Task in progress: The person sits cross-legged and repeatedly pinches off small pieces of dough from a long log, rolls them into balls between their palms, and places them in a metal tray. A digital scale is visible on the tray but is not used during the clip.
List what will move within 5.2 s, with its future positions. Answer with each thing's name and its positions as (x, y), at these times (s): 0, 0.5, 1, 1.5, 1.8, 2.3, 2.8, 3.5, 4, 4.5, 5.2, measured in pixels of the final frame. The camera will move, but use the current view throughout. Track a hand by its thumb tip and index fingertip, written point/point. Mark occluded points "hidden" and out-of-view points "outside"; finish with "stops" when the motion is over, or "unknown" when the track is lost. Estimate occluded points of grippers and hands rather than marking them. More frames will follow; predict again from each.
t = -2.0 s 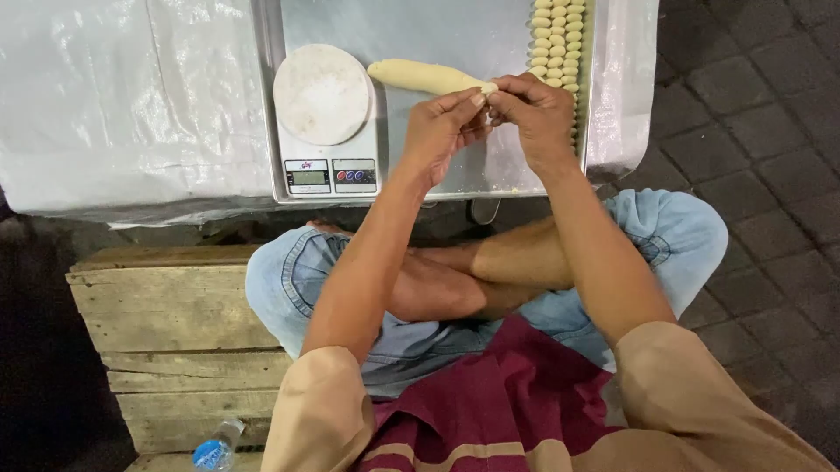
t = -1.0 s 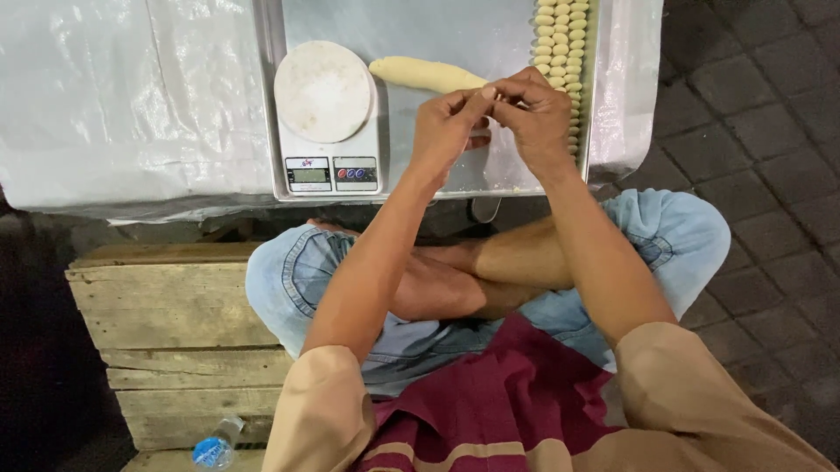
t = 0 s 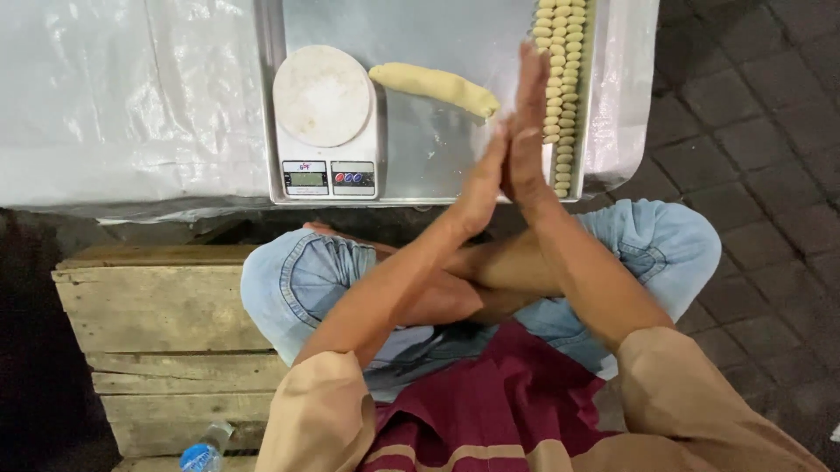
small yellow dough piece: hidden hidden hidden hidden hidden hidden hidden (457, 125) (557, 137) (551, 146) hidden
left hand: (501, 136)/(516, 120) (490, 154)/(473, 105) (484, 118)/(522, 120) (479, 103)/(523, 78) (488, 167)/(463, 91) (490, 143)/(482, 117) (471, 116)/(511, 116) (423, 84)/(460, 80) (464, 83)/(478, 80) (479, 87)/(486, 81) (479, 123)/(473, 88)
right hand: (523, 136)/(532, 59) (481, 184)/(500, 93) (499, 137)/(530, 63) (472, 191)/(491, 87) (489, 170)/(514, 72) (504, 142)/(507, 86) (514, 131)/(521, 55) (460, 133)/(459, 113) (565, 140)/(568, 130) (578, 149)/(562, 149) (505, 126)/(520, 97)

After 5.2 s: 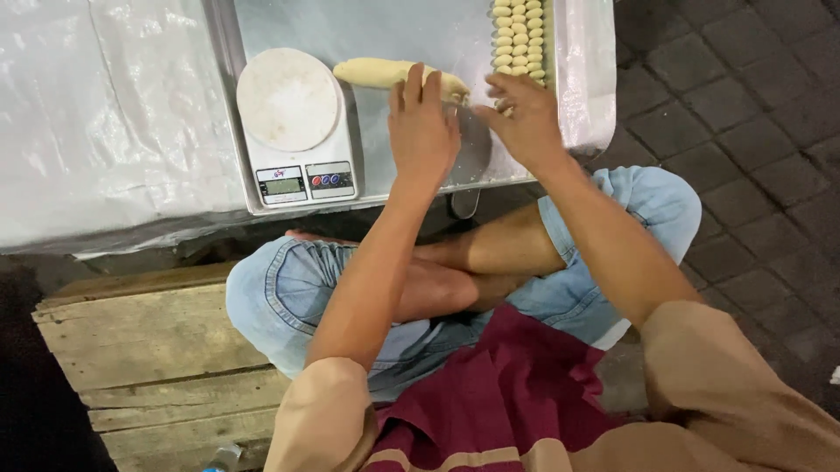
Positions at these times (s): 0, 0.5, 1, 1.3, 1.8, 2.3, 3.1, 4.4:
small yellow dough piece: hidden (464, 99) (449, 100) (450, 129) (453, 174) (455, 217) (487, 427) (482, 446)
left hand: (449, 111)/(438, 77) (445, 153)/(447, 91) (453, 107)/(451, 77) (380, 92)/(386, 78) (347, 114)/(342, 112) (454, 223)/(452, 211) (489, 449)/(487, 424) (478, 428)/(491, 415)
right hand: (475, 112)/(486, 81) (459, 101)/(460, 100) (459, 99)/(459, 89) (468, 78)/(461, 76) (494, 104)/(495, 98) (464, 222)/(464, 214) (491, 420)/(493, 409) (492, 469)/(495, 460)

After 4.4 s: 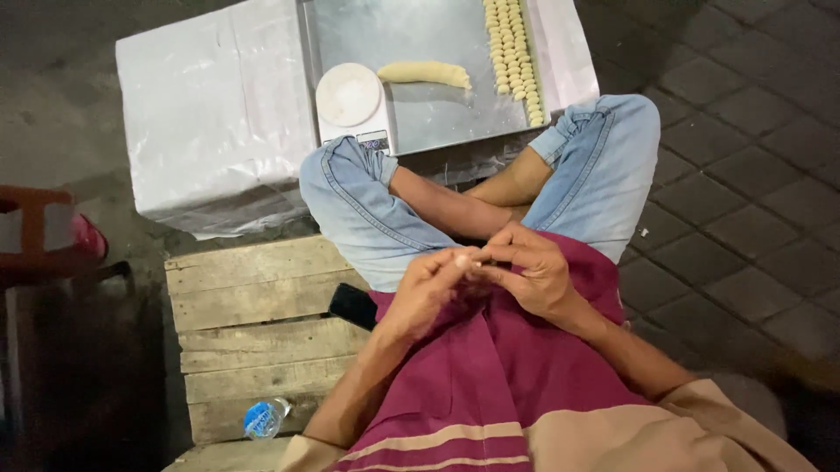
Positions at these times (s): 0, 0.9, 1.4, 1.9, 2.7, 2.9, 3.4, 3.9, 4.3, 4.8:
small yellow dough piece: (470, 262) hidden hidden hidden hidden (458, 88) (453, 76) (519, 96) (520, 105) (520, 105)
left hand: (469, 257)/(482, 254) (442, 190)/(474, 151) (444, 104)/(500, 124) (427, 42)/outside (419, 56)/(462, 52) (428, 64)/(471, 59) (419, 63)/(461, 54) (436, 57)/(449, 60) stops
right hand: (475, 268)/(474, 254) (466, 220)/(470, 146) (453, 134)/(456, 47) (430, 29)/outside (431, 57)/(439, 6) (458, 31)/outside (456, 83)/(456, 68) (524, 98)/(521, 92) (535, 100)/(525, 103) (526, 106)/(527, 101)

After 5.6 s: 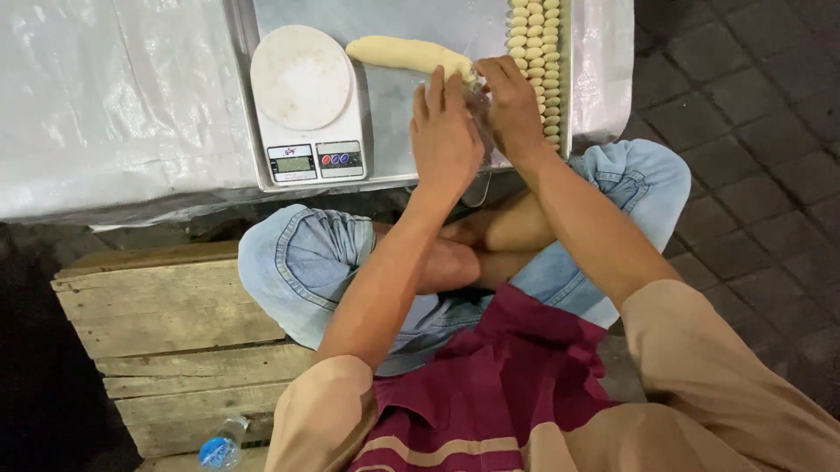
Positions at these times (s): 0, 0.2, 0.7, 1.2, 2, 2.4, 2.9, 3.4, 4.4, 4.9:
left hand: (462, 112)/(457, 76) (460, 128)/(456, 86) (473, 153)/(450, 100) (462, 153)/(451, 101) (482, 142)/(447, 97) (470, 151)/(447, 94) (465, 151)/(450, 93) (475, 153)/(450, 88) (468, 147)/(443, 94) (466, 155)/(442, 95)
right hand: (468, 89)/(472, 66) (467, 83)/(477, 74) (475, 83)/(464, 75) (485, 103)/(464, 80) (490, 106)/(488, 92) (487, 107)/(484, 92) (486, 104)/(481, 94) stops

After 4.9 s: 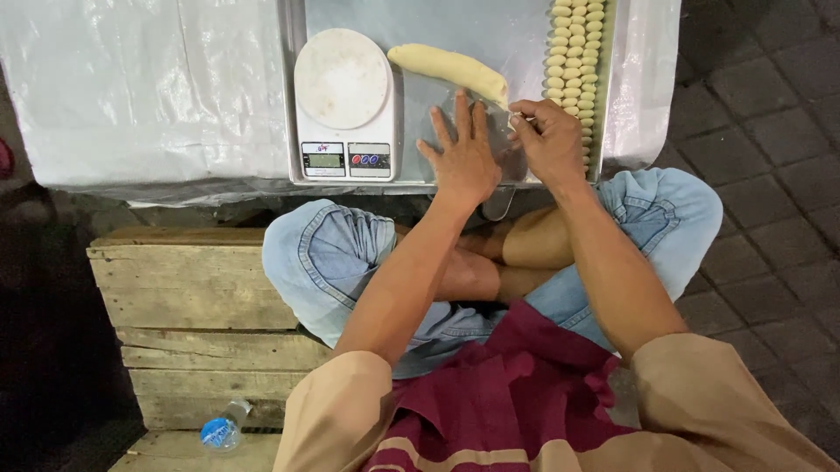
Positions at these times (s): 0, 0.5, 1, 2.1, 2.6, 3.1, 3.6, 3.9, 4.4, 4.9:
small yellow dough piece: (513, 118) (514, 118) (514, 118) (512, 115) (509, 116) (506, 117) (508, 111) (508, 108) (513, 108) (523, 133)
left hand: (492, 168)/(474, 107) (491, 167)/(471, 108) (484, 162)/(462, 112) (503, 131)/(503, 99) (503, 135)/(503, 114) (498, 121)/(498, 115) (507, 115)/(507, 110) (503, 112)/(504, 106) (508, 100)/(513, 112) (508, 121)/(510, 117)
right hand: (517, 116)/(512, 108) (516, 117)/(513, 108) (517, 117)/(512, 109) (513, 119)/(510, 106) (511, 115)/(508, 105) (512, 117)/(505, 108) (512, 115)/(511, 105) (511, 114)/(512, 104) (515, 114)/(517, 105) (545, 112)/(532, 99)

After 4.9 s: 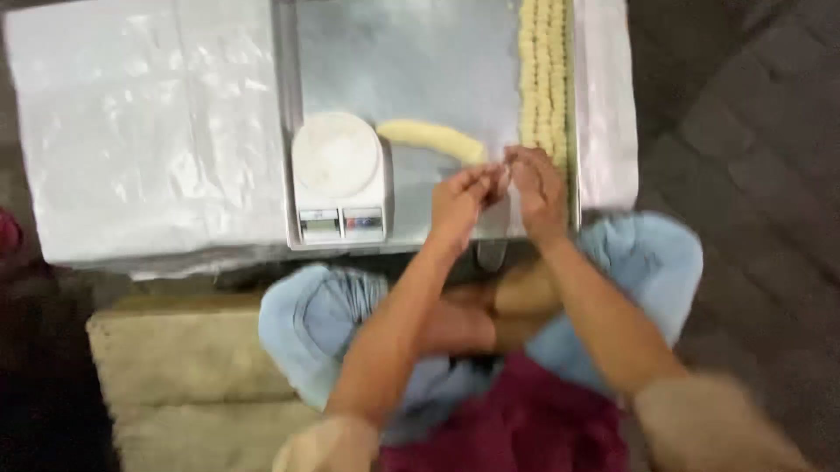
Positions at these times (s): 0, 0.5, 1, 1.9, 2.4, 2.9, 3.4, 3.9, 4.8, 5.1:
small yellow dough piece: (505, 172) hidden hidden hidden hidden hidden hidden hidden (558, 168) (554, 185)
left hand: (490, 161)/(492, 158) (463, 144)/(504, 142) (451, 161)/(480, 122) (445, 170)/(448, 112) (425, 134)/(472, 105) (449, 214)/(476, 173) (473, 181)/(474, 156) (448, 147)/(489, 145) (437, 132)/(476, 124) (449, 133)/(484, 129)
right hand: (522, 151)/(509, 140) (474, 150)/(484, 86) (417, 194)/(433, 114) (437, 180)/(450, 97) (432, 200)/(439, 115) (433, 206)/(439, 109) (440, 189)/(448, 117) (463, 159)/(474, 90) (557, 168)/(559, 161) (555, 188)/(556, 181)

